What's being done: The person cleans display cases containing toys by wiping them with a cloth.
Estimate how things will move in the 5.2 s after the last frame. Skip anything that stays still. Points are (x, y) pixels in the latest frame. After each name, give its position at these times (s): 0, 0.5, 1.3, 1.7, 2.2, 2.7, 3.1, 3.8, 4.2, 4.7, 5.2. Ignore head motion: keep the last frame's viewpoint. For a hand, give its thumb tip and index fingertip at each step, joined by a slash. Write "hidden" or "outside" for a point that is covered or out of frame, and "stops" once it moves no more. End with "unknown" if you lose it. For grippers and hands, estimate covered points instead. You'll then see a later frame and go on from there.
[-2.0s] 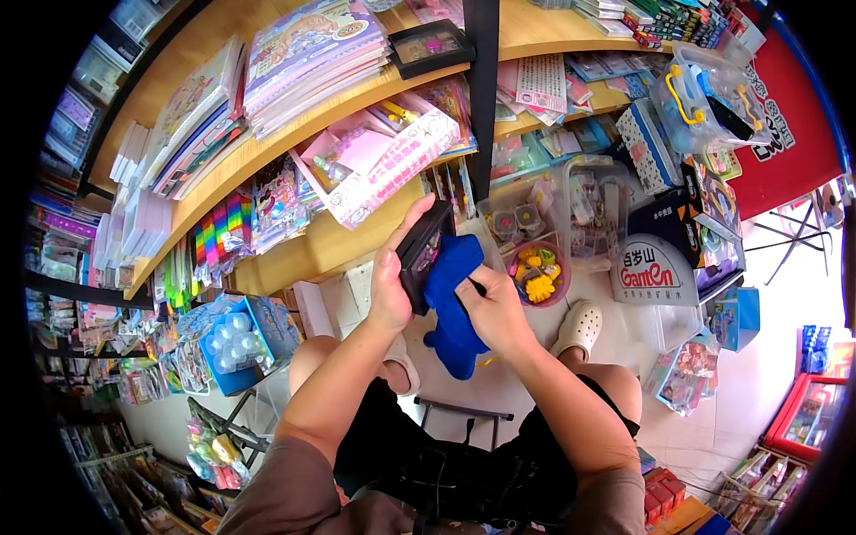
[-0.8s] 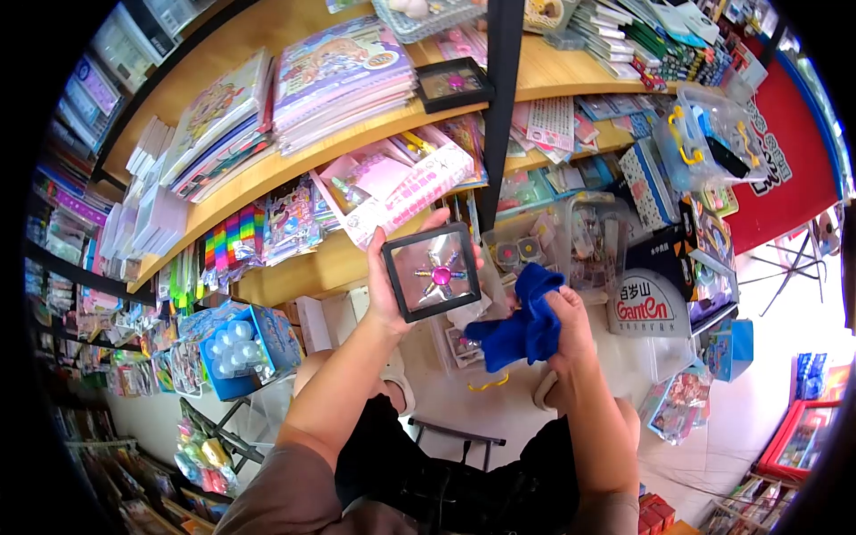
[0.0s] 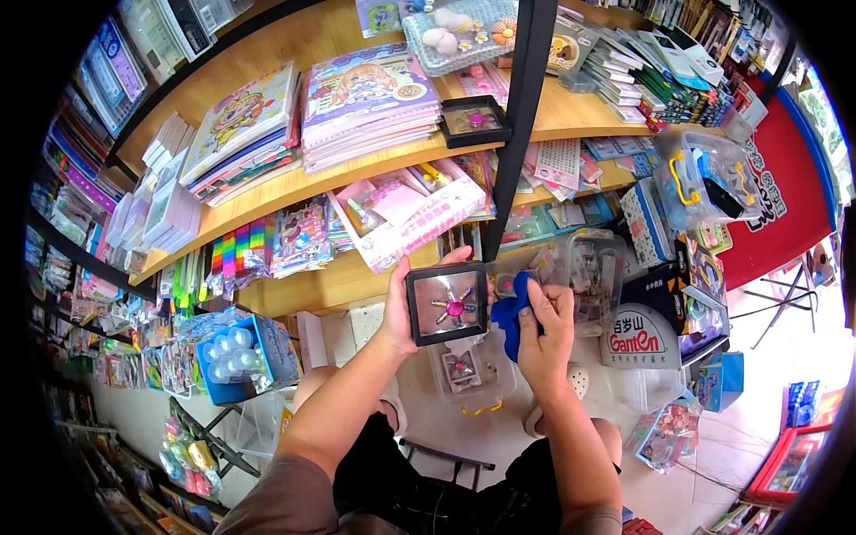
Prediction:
black display case with pink spinner toy: (448, 302) (450, 302) (463, 311) (466, 316) (466, 313) (464, 325) (463, 315) (453, 307) (459, 310) (465, 311) (453, 302)
blue cloth: (512, 314) (493, 315) (451, 321) (486, 355) (456, 333) (488, 347) (454, 369) (506, 403) (479, 348) (453, 382) (483, 394)
left hand: (400, 249)/(470, 250) (407, 252)/(471, 251) (429, 273)/(478, 267) (433, 267)/(488, 267) (434, 272)/(489, 276) (439, 272)/(491, 283) (442, 272)/(489, 277) (426, 269)/(472, 264) (435, 275)/(476, 270) (439, 283)/(477, 274) (405, 248)/(478, 252)
right hand: (526, 309)/(528, 282) (499, 312)/(507, 283) (455, 337)/(449, 319) (489, 337)/(482, 319) (461, 337)/(454, 317) (489, 331)/(482, 310) (459, 360)/(444, 341) (499, 371)/(492, 360) (479, 346)/(474, 324) (450, 362)/(442, 344) (466, 347)/(457, 339)

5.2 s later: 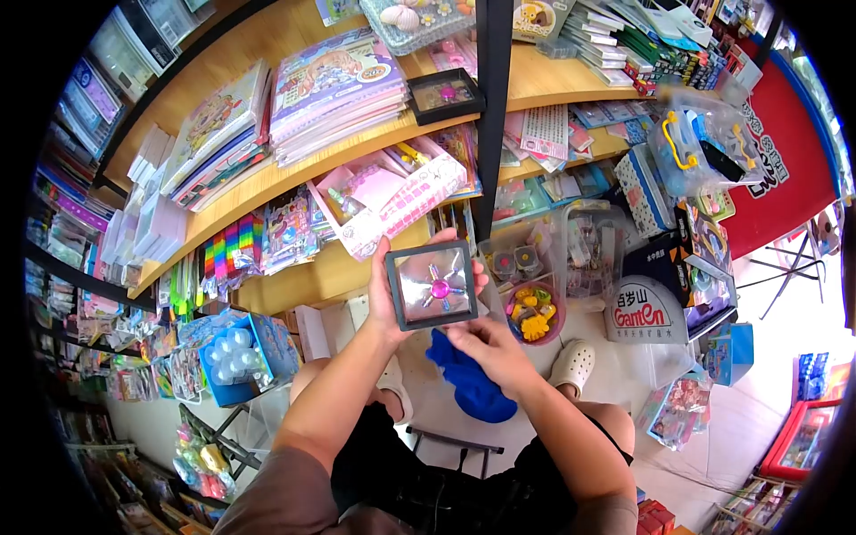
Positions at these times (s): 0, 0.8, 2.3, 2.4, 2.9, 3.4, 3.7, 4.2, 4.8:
black display case with pink spinner toy: (432, 285) (443, 280) (460, 294) (460, 296) (448, 291) (441, 292) (443, 294) (452, 301) (448, 305)
blue cloth: (472, 380) (516, 318) (489, 339) (461, 340) (510, 315) (454, 312) (488, 330) (477, 299) (468, 291)
left hand: (378, 233)/(456, 230) (398, 242)/(465, 248) (426, 259)/(481, 261) (427, 261)/(480, 263) (409, 250)/(469, 255) (405, 253)/(461, 253) (402, 252)/(461, 256) (434, 269)/(464, 264) (440, 269)/(464, 271)
right hand: (451, 332)/(443, 323) (450, 340)/(466, 312) (457, 340)/(447, 321) (456, 343)/(445, 326) (516, 292)/(512, 275) (458, 323)/(452, 305) (496, 302)/(490, 286) (487, 306)/(488, 282) (471, 314)/(467, 289)

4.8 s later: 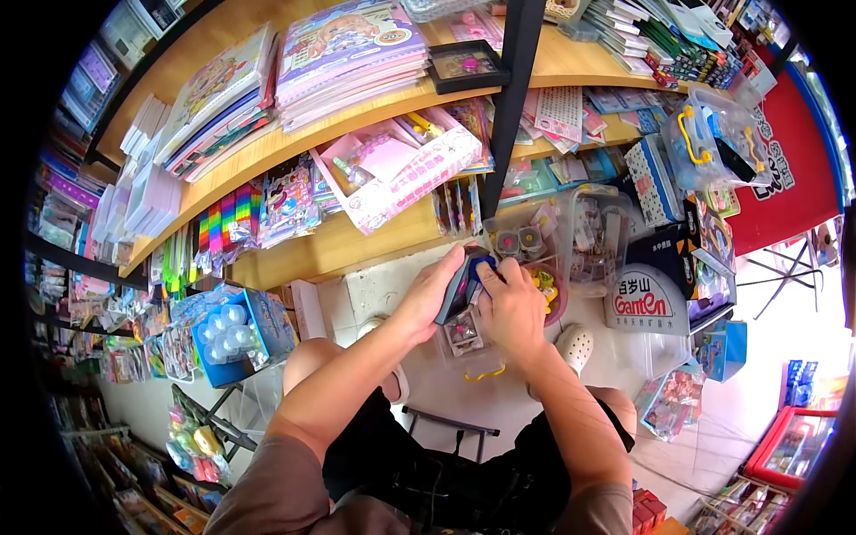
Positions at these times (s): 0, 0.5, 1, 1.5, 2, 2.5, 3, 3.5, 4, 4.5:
black display case with pink spinner toy: (461, 284) (462, 267) (451, 260) (454, 263) (459, 260) (461, 261) (458, 263) (457, 257) (462, 265) (463, 266)
blue cloth: (481, 270) (482, 358) (490, 309) (483, 332) (477, 352) (496, 297) (458, 343) (474, 380) (513, 289) (464, 353)
left hand: (456, 246)/(479, 248) (444, 247)/(477, 223) (429, 253)/(466, 212) (448, 261)/(468, 220) (429, 257)/(471, 214) (430, 255)/(474, 214) (429, 257)/(469, 217) (405, 231)/(478, 209) (404, 237)/(491, 218) (426, 241)/(478, 226)
right hand: (484, 294)/(481, 267) (476, 332)/(464, 327) (484, 290)/(485, 276) (469, 293)/(464, 274) (461, 327)/(449, 326) (481, 285)/(483, 270) (452, 308)/(451, 289) (453, 362)/(443, 364) (481, 302)/(485, 287) (454, 312)/(453, 294)

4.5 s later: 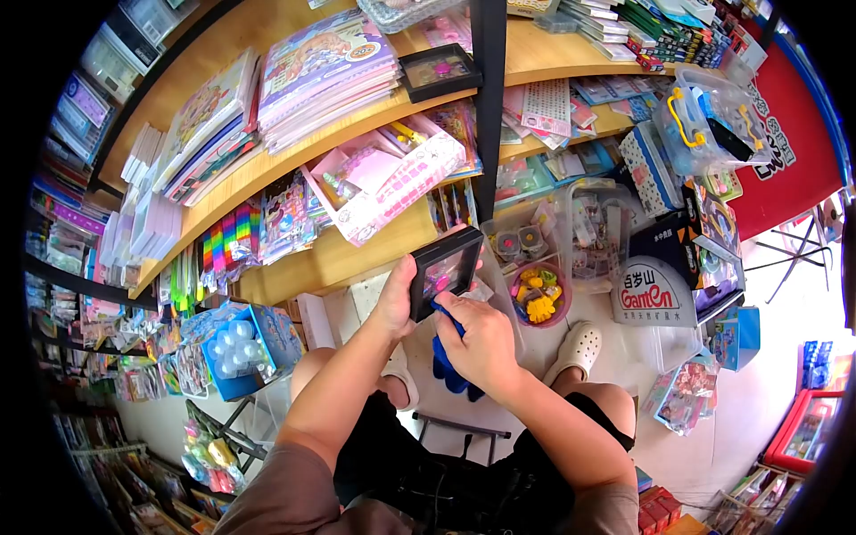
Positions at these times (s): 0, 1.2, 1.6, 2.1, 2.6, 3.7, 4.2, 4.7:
black display case with pink spinner toy: (445, 272) (443, 268) (463, 286) (467, 300) (454, 295) (471, 320) (472, 308) (463, 308)
blue cloth: (452, 358) (499, 315) (491, 285) (487, 285) (518, 294) (482, 295) (506, 294) (473, 304)
left hand: (402, 250)/(462, 230) (404, 224)/(463, 222) (436, 241)/(478, 242) (441, 260)/(480, 272) (424, 253)/(470, 265) (454, 268)/(495, 288) (445, 260)/(494, 280) (443, 267)/(484, 281)
right hand: (440, 318)/(439, 300) (488, 292)/(493, 281) (486, 280)/(497, 273) (486, 284)/(497, 275) (511, 276)/(518, 264) (479, 290)/(486, 281) (499, 287)/(502, 277) (469, 302)/(466, 288)

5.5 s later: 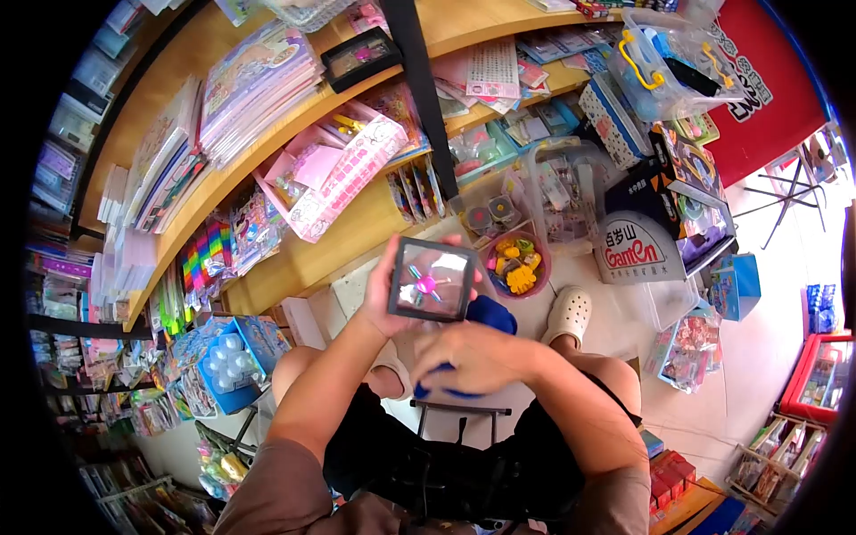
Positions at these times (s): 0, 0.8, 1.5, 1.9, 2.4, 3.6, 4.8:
black display case with pink spinner toy: (432, 281) (405, 253) (438, 264) (451, 262) (342, 81) (357, 41) (354, 50)
blue cloth: (479, 334) (468, 339) (471, 334) (488, 328) (503, 323) (498, 329) (580, 294)
left hand: (398, 230)/(460, 239) (348, 235)/(413, 205) (452, 305)/(421, 216) (447, 309)/(432, 228) (332, 136)/(298, 51) (351, 77)/(336, 30) (457, 300)/(437, 282)
right hand: (430, 387)/(418, 386) (433, 300)/(447, 309) (450, 292)/(458, 296) (478, 283)/(473, 290) (493, 272)/(481, 273) (480, 283)/(469, 284) (620, 249)/(609, 240)

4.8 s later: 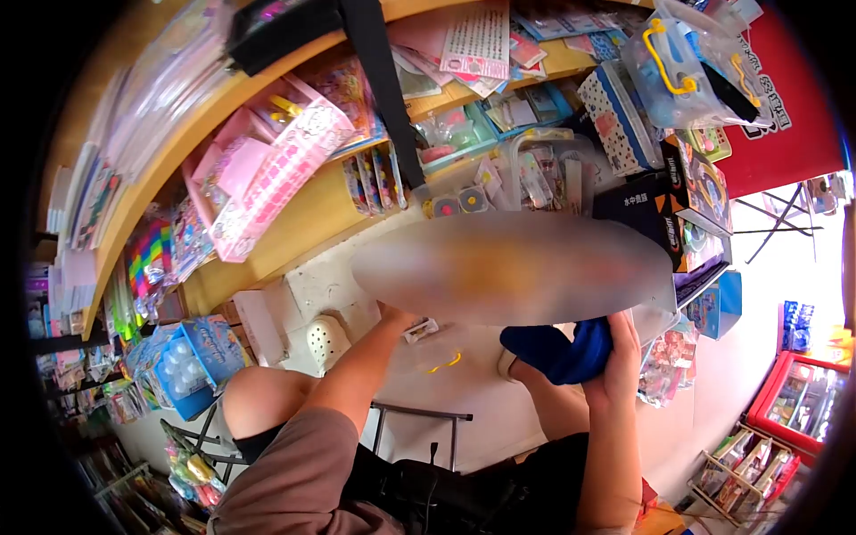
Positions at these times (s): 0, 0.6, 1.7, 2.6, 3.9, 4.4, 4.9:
blue cloth: (559, 350) (557, 328) (413, 376) (394, 303) (430, 397) (460, 398) (450, 395)
small pink item in clear packet: hidden (392, 262) (397, 302) hidden (402, 278) (434, 263) (226, 160)
left hand: (417, 304)/(396, 282) (415, 297)/(417, 293) (377, 351)/(411, 343) (361, 289)/(404, 285) (393, 267)/(380, 260) (425, 263)/(418, 244) (212, 161)/(221, 150)
right hand: (617, 302)/(603, 285) (612, 285)/(596, 277) (391, 407)/(392, 377) (373, 337)/(390, 297) (425, 374)/(420, 365) (433, 405)/(447, 373) (425, 410)/(440, 376)

